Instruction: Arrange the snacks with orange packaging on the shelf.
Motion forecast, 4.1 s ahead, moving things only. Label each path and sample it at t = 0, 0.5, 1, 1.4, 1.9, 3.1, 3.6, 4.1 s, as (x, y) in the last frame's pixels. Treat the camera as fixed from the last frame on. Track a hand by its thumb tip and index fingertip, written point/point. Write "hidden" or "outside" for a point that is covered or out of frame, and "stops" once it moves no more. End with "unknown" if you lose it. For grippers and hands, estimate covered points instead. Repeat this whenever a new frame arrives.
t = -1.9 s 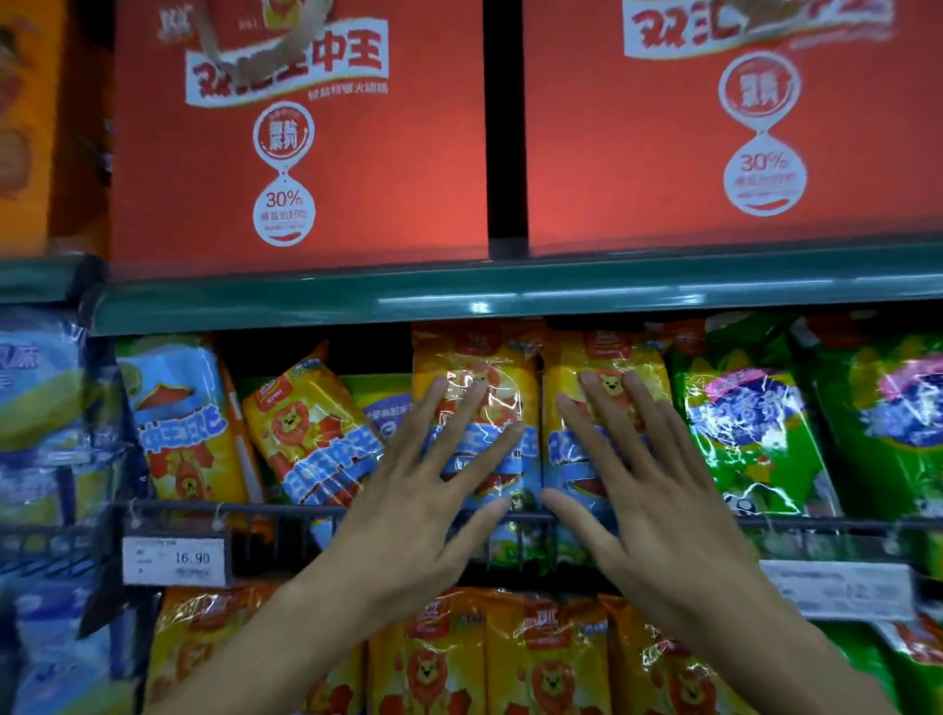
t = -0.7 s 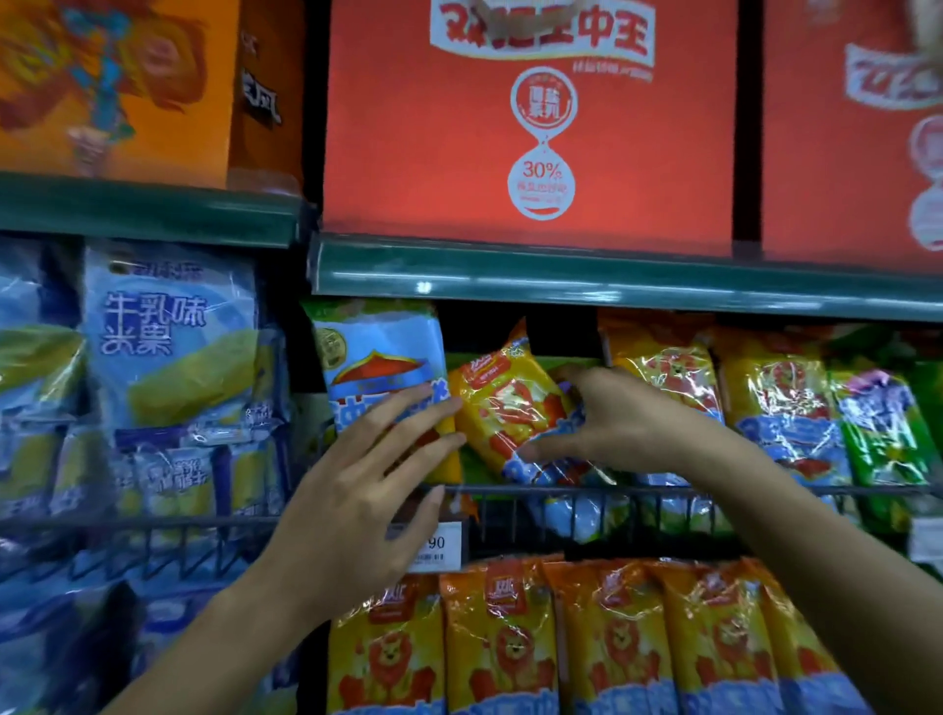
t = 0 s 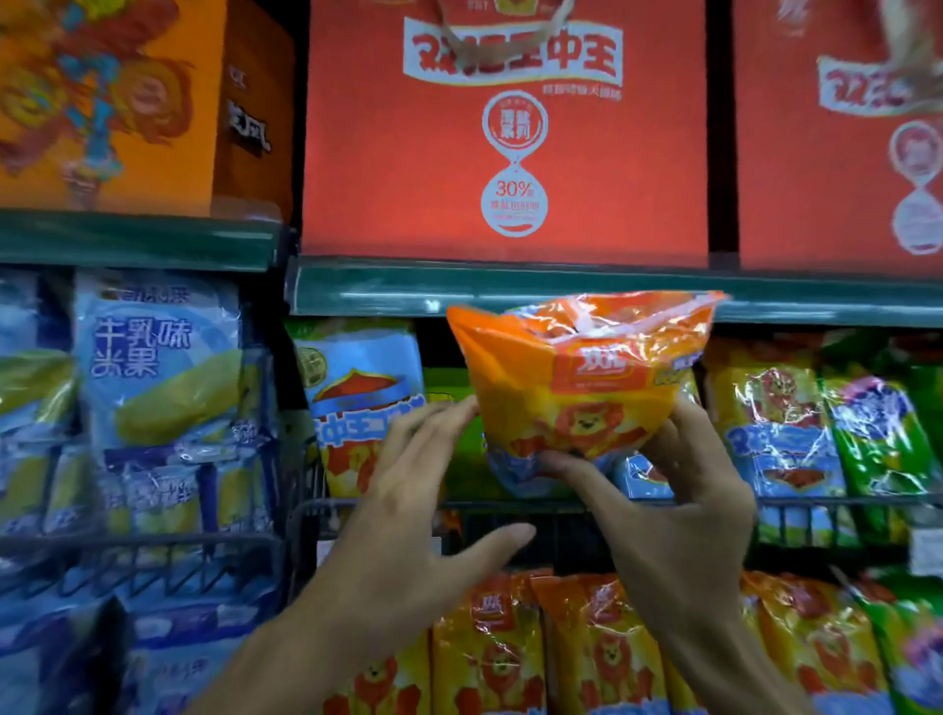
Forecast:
orange and blue lion sausage pack: (578, 395) (593, 584) outside outside outside (579, 657) (504, 430) (524, 411)
left hand: (536, 515)/(487, 378) (599, 669)/(578, 585) outside outside outside outside/(533, 635) (490, 437)/(489, 426) (503, 424)/(503, 406)
right hand: (537, 453)/(593, 384) (601, 606)/(590, 543) outside outside outside outside/(598, 657) (634, 599)/(599, 585) (673, 515)/(630, 473)

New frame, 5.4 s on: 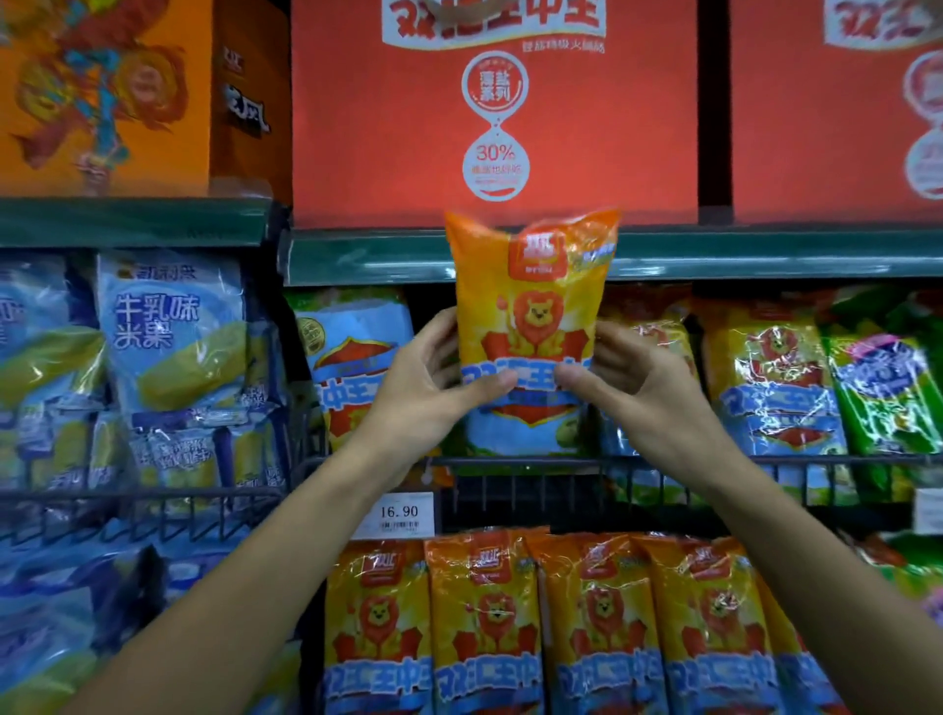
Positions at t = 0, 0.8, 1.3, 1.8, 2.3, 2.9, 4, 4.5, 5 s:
orange and blue lion sausage pack: (358, 386) (358, 386) (358, 386) (358, 386) (358, 386) (358, 386) hidden hidden outside
orange and blue lion sausage pack: (528, 346) (508, 396) (515, 393) (514, 396) (519, 393) (527, 399) stops
left hand: (516, 375)/(497, 307) (510, 394)/(434, 299) (501, 398)/(505, 337) (500, 418)/(485, 355) (489, 398)/(485, 349) (379, 416)/(363, 350) unknown
right hand: (563, 377)/(553, 326) (568, 412)/(593, 336) (531, 413)/(546, 343) (516, 460)/(550, 372) (543, 443)/(570, 382) (482, 433)/(483, 373) unknown

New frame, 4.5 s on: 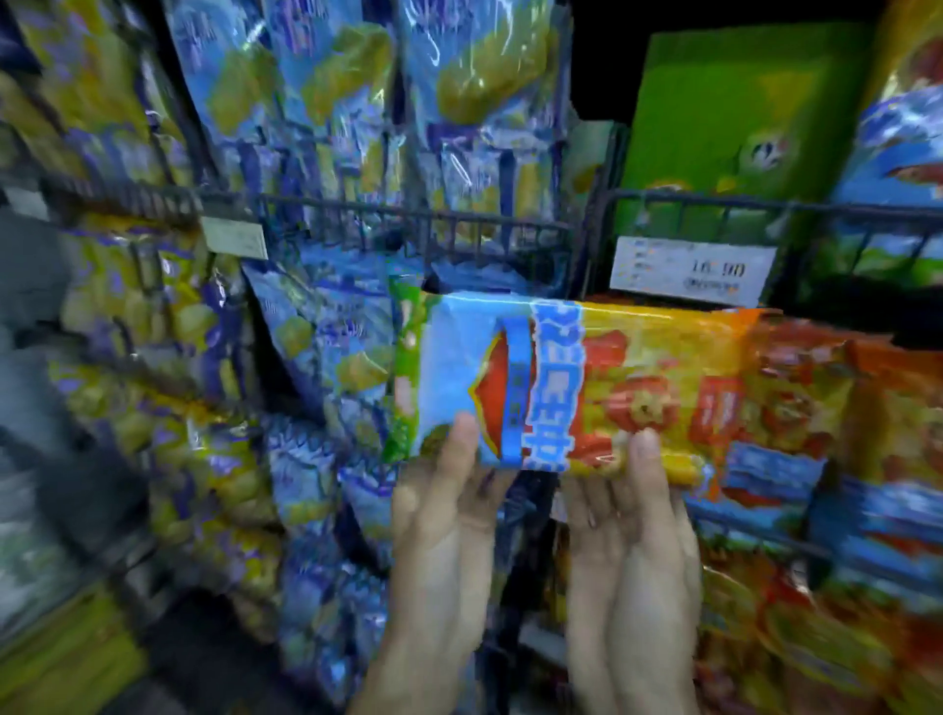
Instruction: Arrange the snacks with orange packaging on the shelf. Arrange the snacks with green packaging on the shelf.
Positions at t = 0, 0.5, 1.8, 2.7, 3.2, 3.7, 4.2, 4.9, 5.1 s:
orange and blue lion sausage pack: hidden (586, 520) outside (762, 113) (726, 118) (719, 110) (704, 112) stops
orange and blue lion sausage pack: (891, 140) (891, 140) (891, 140) (891, 140) (891, 140) (891, 140) (891, 140) (938, 116) (934, 96)

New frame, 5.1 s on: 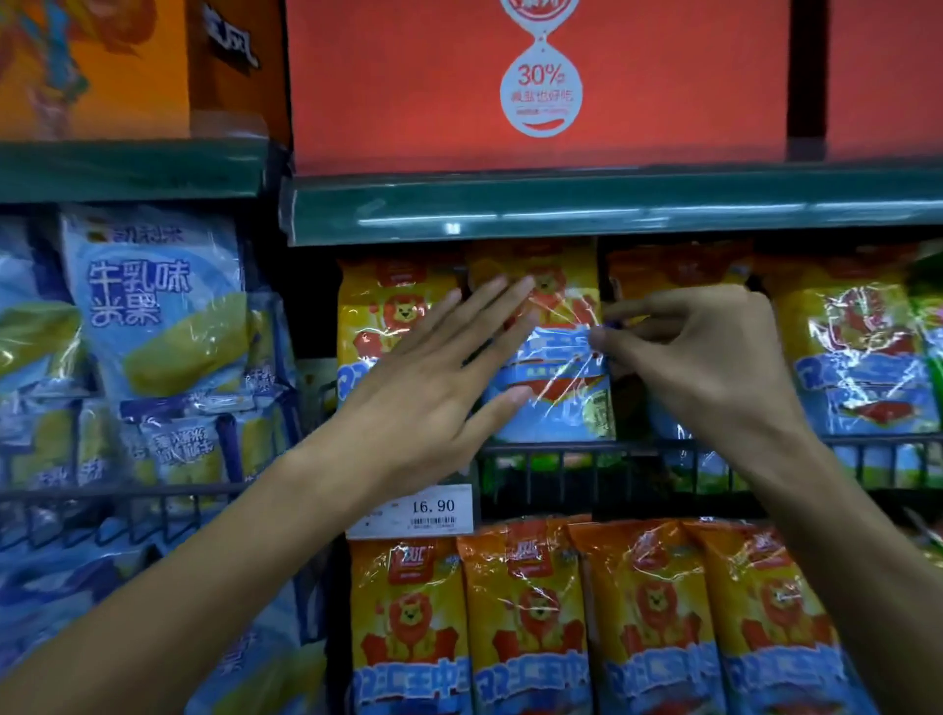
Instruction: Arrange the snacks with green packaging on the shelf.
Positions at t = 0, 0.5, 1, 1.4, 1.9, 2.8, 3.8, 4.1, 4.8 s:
orange and blue lion sausage pack: (542, 354) (528, 372) stops
orange and blue lion sausage pack: (690, 361) (690, 361) (690, 361) (690, 361) (702, 376) (680, 357) (674, 369) stops
left hand: (529, 382)/(541, 299) (509, 408)/(525, 327) (514, 408)/(538, 325) (634, 418)/(649, 348) (685, 408)/(693, 333) (679, 382)/(692, 305) (660, 420)/(667, 346) (676, 416)/(684, 339) (863, 437)/(847, 356)
right hand: (596, 333)/(606, 313) (545, 383)/(576, 327) (558, 364)/(590, 315) (786, 337)/(794, 322) (735, 372)/(778, 398) (715, 334)/(727, 348) (725, 348)/(729, 372) (733, 352)/(748, 309) outside

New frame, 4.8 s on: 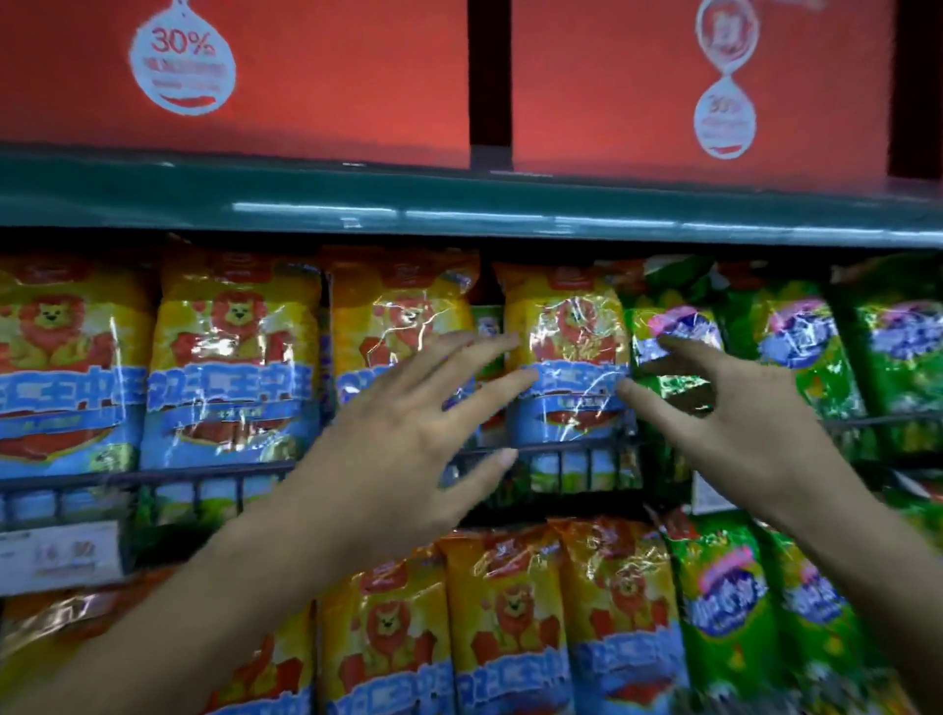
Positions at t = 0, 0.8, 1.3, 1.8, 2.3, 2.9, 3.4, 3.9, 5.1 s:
orange and blue lion sausage pack: (569, 379) (551, 363) (556, 378) (550, 380) (540, 378) stops
green corn sausage pack: (681, 369) (681, 369) (681, 369) (681, 369) (681, 369) (677, 362) (667, 367) (652, 367) (652, 367)
green corn sausage pack: (803, 366) (803, 366) (803, 366) (803, 366) (803, 366) (803, 366) (803, 366) (803, 366) (771, 363)
left hand: (511, 448)/(528, 366) (540, 404)/(554, 341) (542, 434)/(561, 361) (546, 419)/(555, 349) (676, 415)/(659, 356) (693, 381)/(684, 328) (699, 395)/(686, 330) (777, 410)/(763, 359) (783, 383)/(786, 350)
right hand: (616, 386)/(655, 332) (576, 353)/(580, 347) (585, 368)/(601, 382) (546, 415)/(542, 334) (746, 374)/(745, 325) (707, 367)/(700, 314) (704, 376)/(695, 324) (880, 364)/(864, 334) (805, 374)/(772, 343)

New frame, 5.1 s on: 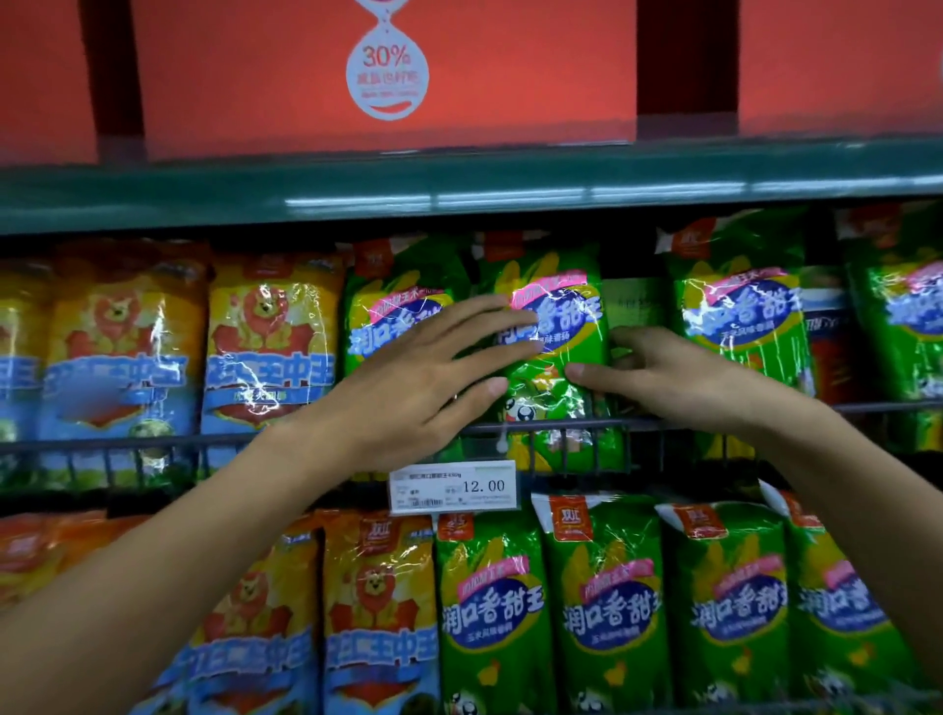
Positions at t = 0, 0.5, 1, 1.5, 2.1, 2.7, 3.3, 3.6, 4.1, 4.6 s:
green corn sausage pack: (744, 336) (744, 336) (744, 336) (744, 336) (715, 326) (690, 346) (684, 341) stops
green corn sausage pack: (906, 327) (906, 327) (906, 327) (906, 327) (906, 327) (906, 327) (906, 327) (906, 327) (886, 310) (836, 330)
left hand: (501, 375)/(537, 335) (522, 368)/(547, 296) (525, 351)/(549, 284) (717, 392)/(714, 331) (676, 353)/(689, 305) (654, 394)/(666, 343) (798, 393)/(791, 349) (896, 356)/(864, 279) (853, 314)/(798, 262) (803, 347)/(739, 279)
right hand: (562, 364)/(591, 326) (570, 334)/(584, 256) (570, 323)/(593, 273) (805, 368)/(814, 381) (755, 336)/(753, 367) (716, 369)/(740, 392) outside/(939, 304) outside outside/(938, 271) (911, 341)/(871, 293)

